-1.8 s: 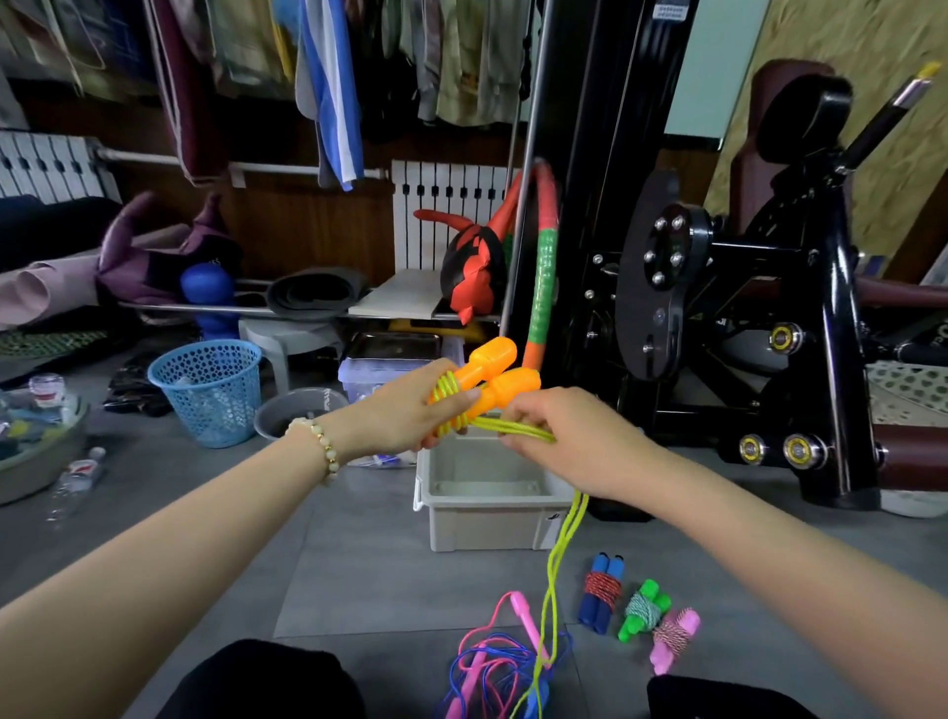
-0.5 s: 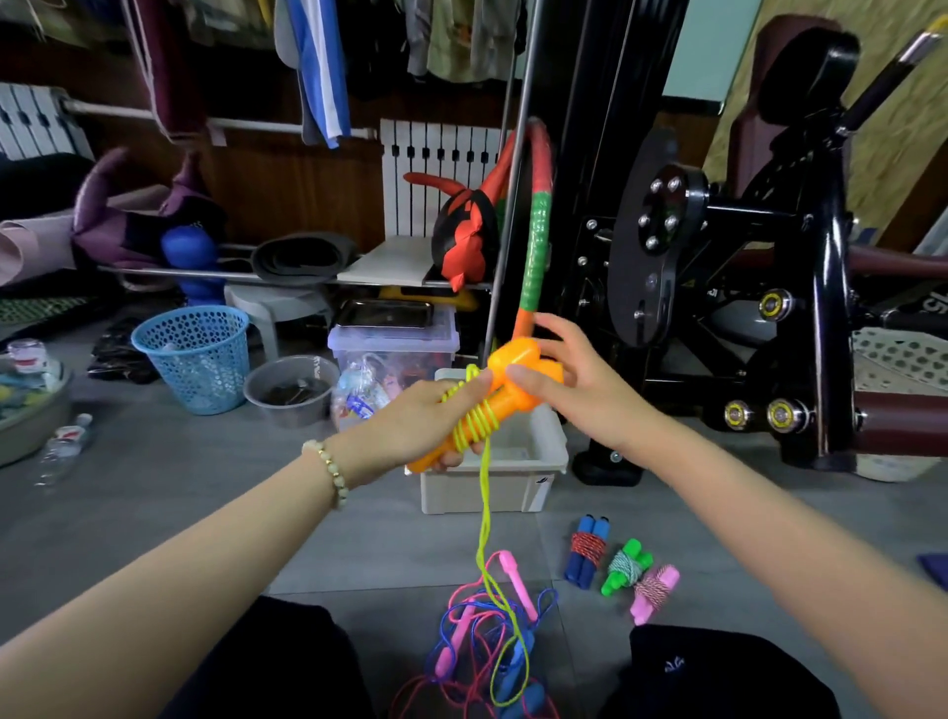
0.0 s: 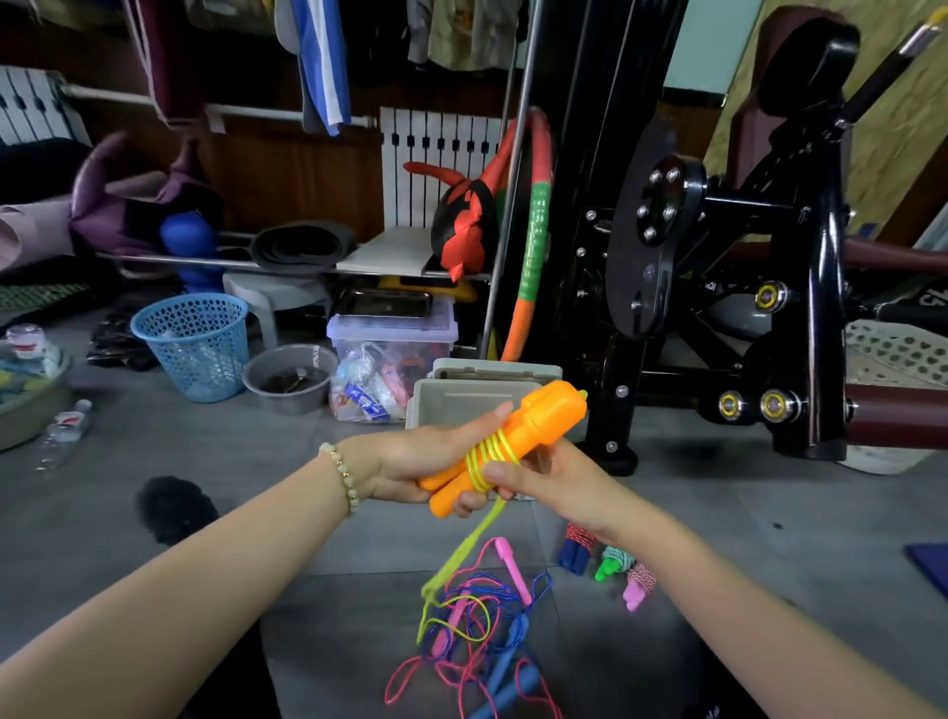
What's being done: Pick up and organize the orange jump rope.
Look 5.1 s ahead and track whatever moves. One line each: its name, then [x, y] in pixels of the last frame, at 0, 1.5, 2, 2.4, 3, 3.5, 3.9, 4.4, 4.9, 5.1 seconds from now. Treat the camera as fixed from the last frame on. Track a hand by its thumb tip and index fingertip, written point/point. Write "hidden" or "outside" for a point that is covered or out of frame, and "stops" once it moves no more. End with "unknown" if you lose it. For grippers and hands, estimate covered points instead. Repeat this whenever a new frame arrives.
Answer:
orange jump rope with yellow cord: [501, 449] [537, 538] [497, 493] [499, 522] [481, 453] [488, 506] [506, 512] [504, 553] [497, 518] [494, 514]
left hand: [515, 408]/[522, 478] [542, 551]/[524, 507] [509, 475]/[493, 509] [522, 479]/[521, 542] [488, 438]/[489, 447] [515, 462]/[502, 502] [528, 531]/[493, 519] [529, 536]/[491, 552] [518, 469]/[538, 536] [512, 462]/[527, 539]
right hand: [487, 473]/[497, 470] [523, 529]/[576, 515] [533, 450]/[487, 440] [492, 526]/[466, 483] [505, 491]/[510, 502] [513, 498]/[540, 487] [513, 500]/[530, 480] [502, 509]/[494, 493] [501, 549]/[480, 463] [492, 544]/[489, 480]

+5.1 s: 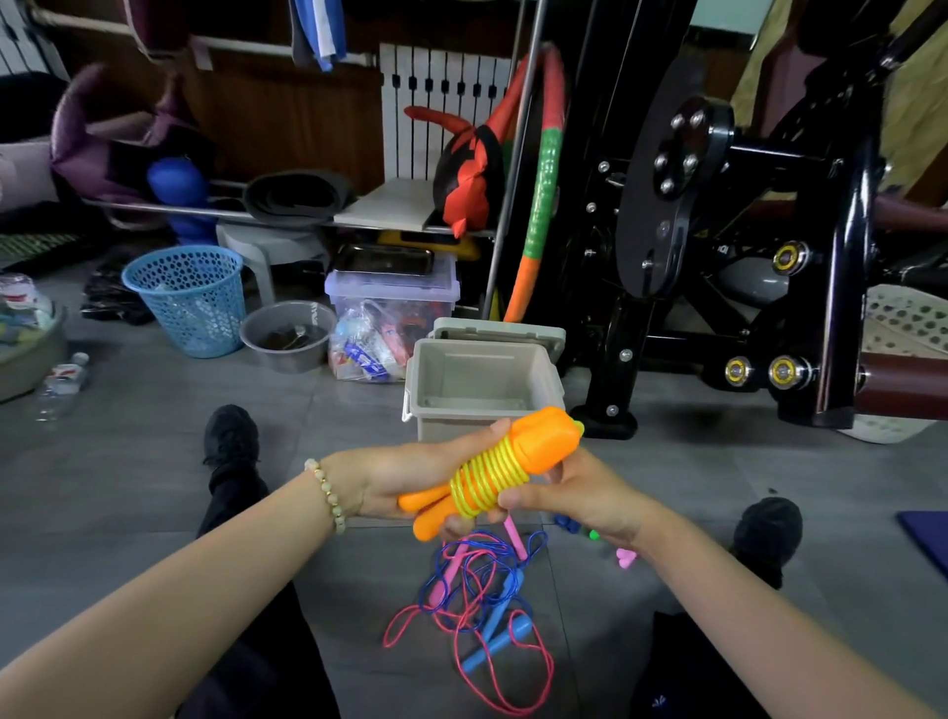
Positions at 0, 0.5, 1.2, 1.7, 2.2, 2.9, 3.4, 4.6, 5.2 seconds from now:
orange jump rope with yellow cord: [492, 474] [443, 398] [481, 416] [479, 474] [504, 518] [490, 491] [480, 526] [468, 473] [500, 495]
left hand: [512, 422]/[526, 501] [454, 364]/[461, 400] [495, 389]/[495, 418] [495, 431]/[485, 461] [514, 546]/[473, 509] [494, 443]/[505, 512] [493, 475]/[522, 557] [482, 417]/[479, 485] [514, 524]/[487, 502]
right hand: [489, 505]/[488, 441] [518, 437]/[513, 448] [500, 434]/[513, 454] [505, 457]/[495, 443] [503, 499]/[524, 486] [492, 498]/[484, 464] [479, 538]/[477, 524] [480, 465]/[495, 477] [492, 492]/[497, 475]

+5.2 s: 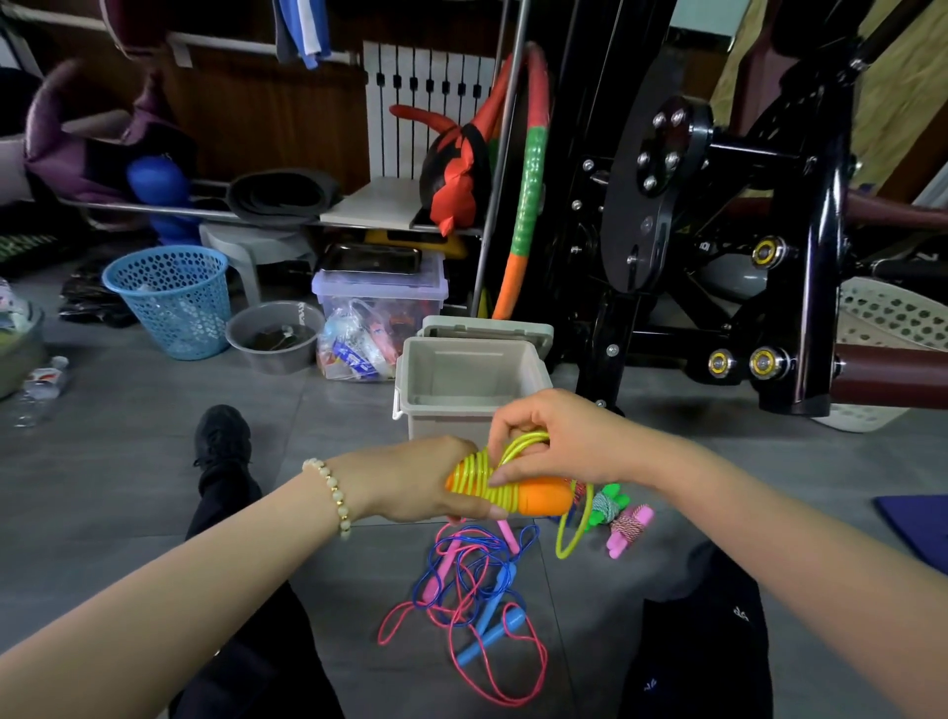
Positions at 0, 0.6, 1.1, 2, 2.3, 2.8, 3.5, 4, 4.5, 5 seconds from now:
orange jump rope with yellow cord: [493, 483] [471, 507] [474, 471] [495, 463] [470, 416] [462, 393] [481, 368] [444, 362] [458, 360] [494, 375]
left hand: [508, 511]/[481, 491] [485, 490]/[441, 535] [476, 423]/[489, 485] [498, 418]/[508, 494] [477, 393]/[481, 438] [477, 377]/[473, 412] [467, 354]/[475, 389] [463, 346]/[463, 390] [482, 347]/[470, 399] [465, 351]/[506, 377]
right hand: [486, 479]/[490, 464] [462, 453]/[475, 436] [479, 457]/[504, 399] [496, 469]/[482, 463] [483, 462]/[476, 449] [493, 438]/[479, 451] [478, 395]/[471, 409] [504, 388]/[511, 397] [485, 412]/[479, 431] [491, 341]/[475, 427]

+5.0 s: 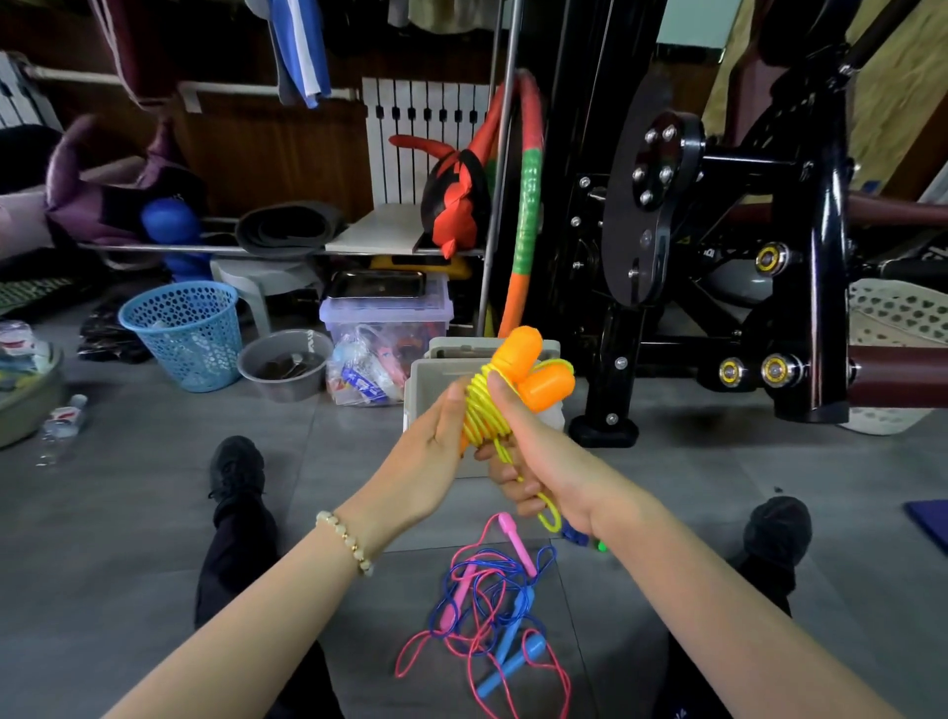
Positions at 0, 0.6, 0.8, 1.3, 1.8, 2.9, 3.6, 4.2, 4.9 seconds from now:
orange jump rope with yellow cord: [495, 402] [484, 443] [476, 437] [463, 430] [462, 447] [458, 446] [456, 453] [468, 468] [467, 455]
left hand: [464, 379]/[507, 403] [473, 385]/[510, 443] [458, 385]/[508, 428] [443, 374]/[489, 429] [472, 396]/[497, 438] [468, 390]/[497, 452] [459, 436]/[426, 404] [470, 448]/[474, 450] [462, 434]/[468, 437]
right hand: [490, 368]/[479, 454] [482, 416]/[490, 506] [480, 410]/[485, 462] [490, 424]/[488, 422] [479, 436]/[483, 430] [457, 456]/[472, 453] [477, 440]/[475, 447] [487, 447]/[479, 439] [477, 436]/[469, 424]

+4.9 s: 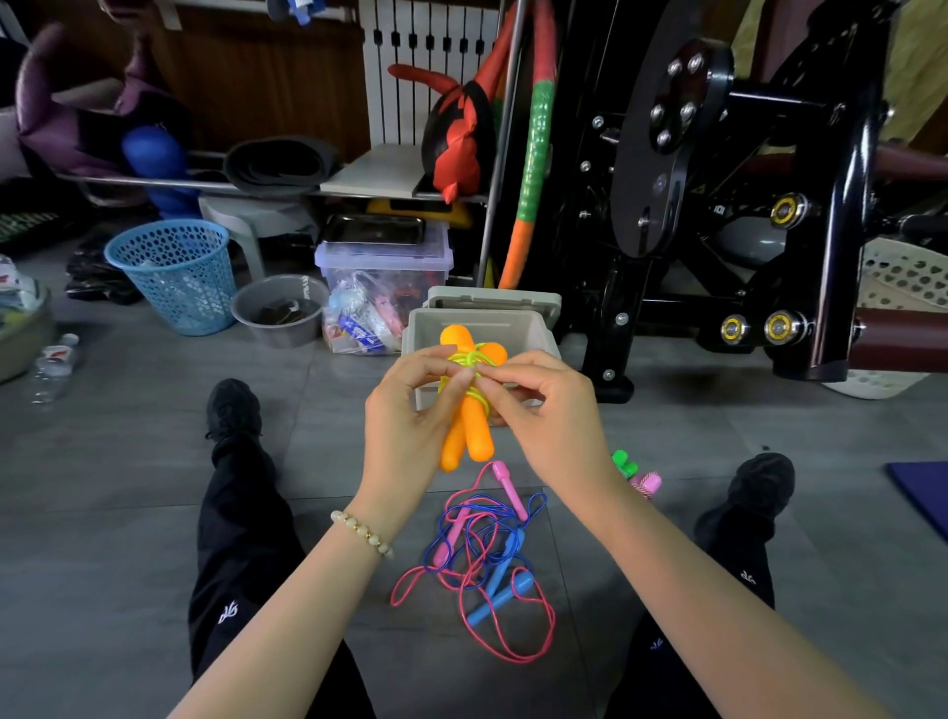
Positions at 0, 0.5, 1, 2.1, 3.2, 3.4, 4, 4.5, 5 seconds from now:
orange jump rope with yellow cord: [468, 393] [474, 395] [474, 396] [458, 392] [449, 375] [466, 355] [514, 364] [605, 373] [682, 472]
left hand: [463, 372]/[470, 374] [473, 375]/[484, 359] [479, 384]/[484, 365] [469, 384]/[478, 400] [448, 338]/[470, 355] [472, 330]/[478, 367] [497, 347]/[505, 341] [581, 365]/[595, 358] [596, 443]/[593, 424]
right hand: [479, 374]/[471, 362] [499, 370]/[487, 371] [498, 384]/[488, 387] [484, 398]/[479, 401] [474, 392]/[470, 408] [519, 357]/[512, 370] [553, 361]/[549, 369] [587, 374]/[576, 379] [670, 475]/[667, 488]

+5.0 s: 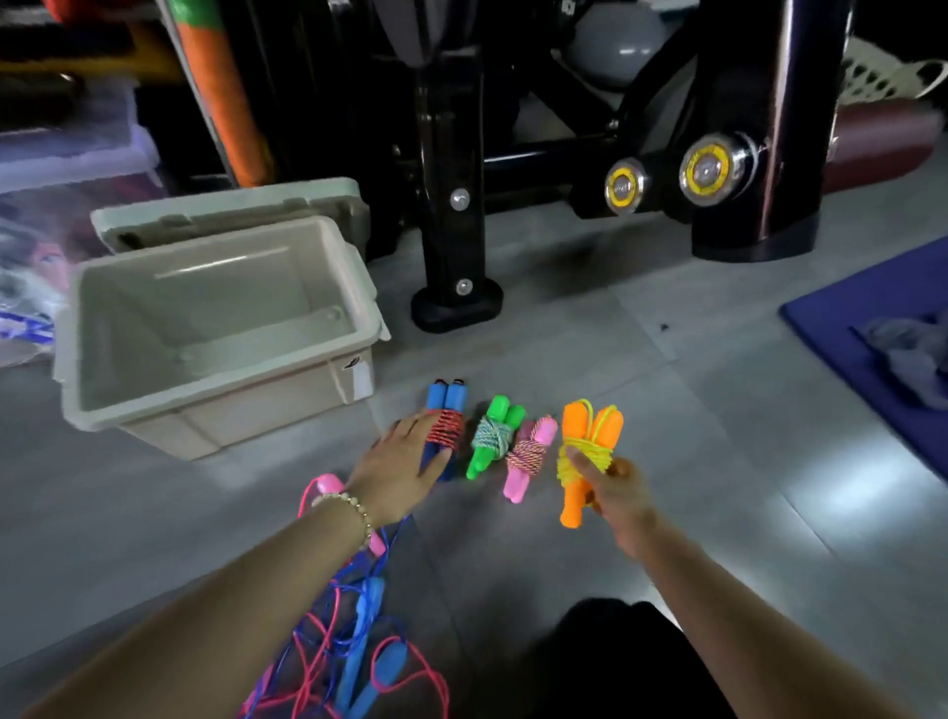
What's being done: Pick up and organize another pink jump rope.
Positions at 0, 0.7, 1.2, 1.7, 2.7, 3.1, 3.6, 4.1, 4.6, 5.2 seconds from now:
orange jump rope with yellow cord: [585, 460] [554, 491] [554, 502] [554, 502] [554, 502] [554, 502] hidden hidden hidden hidden
pink jump rope with plain pink cord: [318, 630] [318, 630] [318, 630] [306, 607] outside outside outside outside outside outside
left hand: [446, 445]/[438, 406] [453, 485]/[439, 450] [288, 555]/[284, 535] [283, 539]/[308, 548] outside outside outside outside outside/[5, 601] outside
right hand: [568, 455]/[567, 479] [541, 480]/[567, 489] [382, 524]/[400, 502] [290, 535]/[327, 544] outside [18, 540]/[9, 681] outside outside outside outside

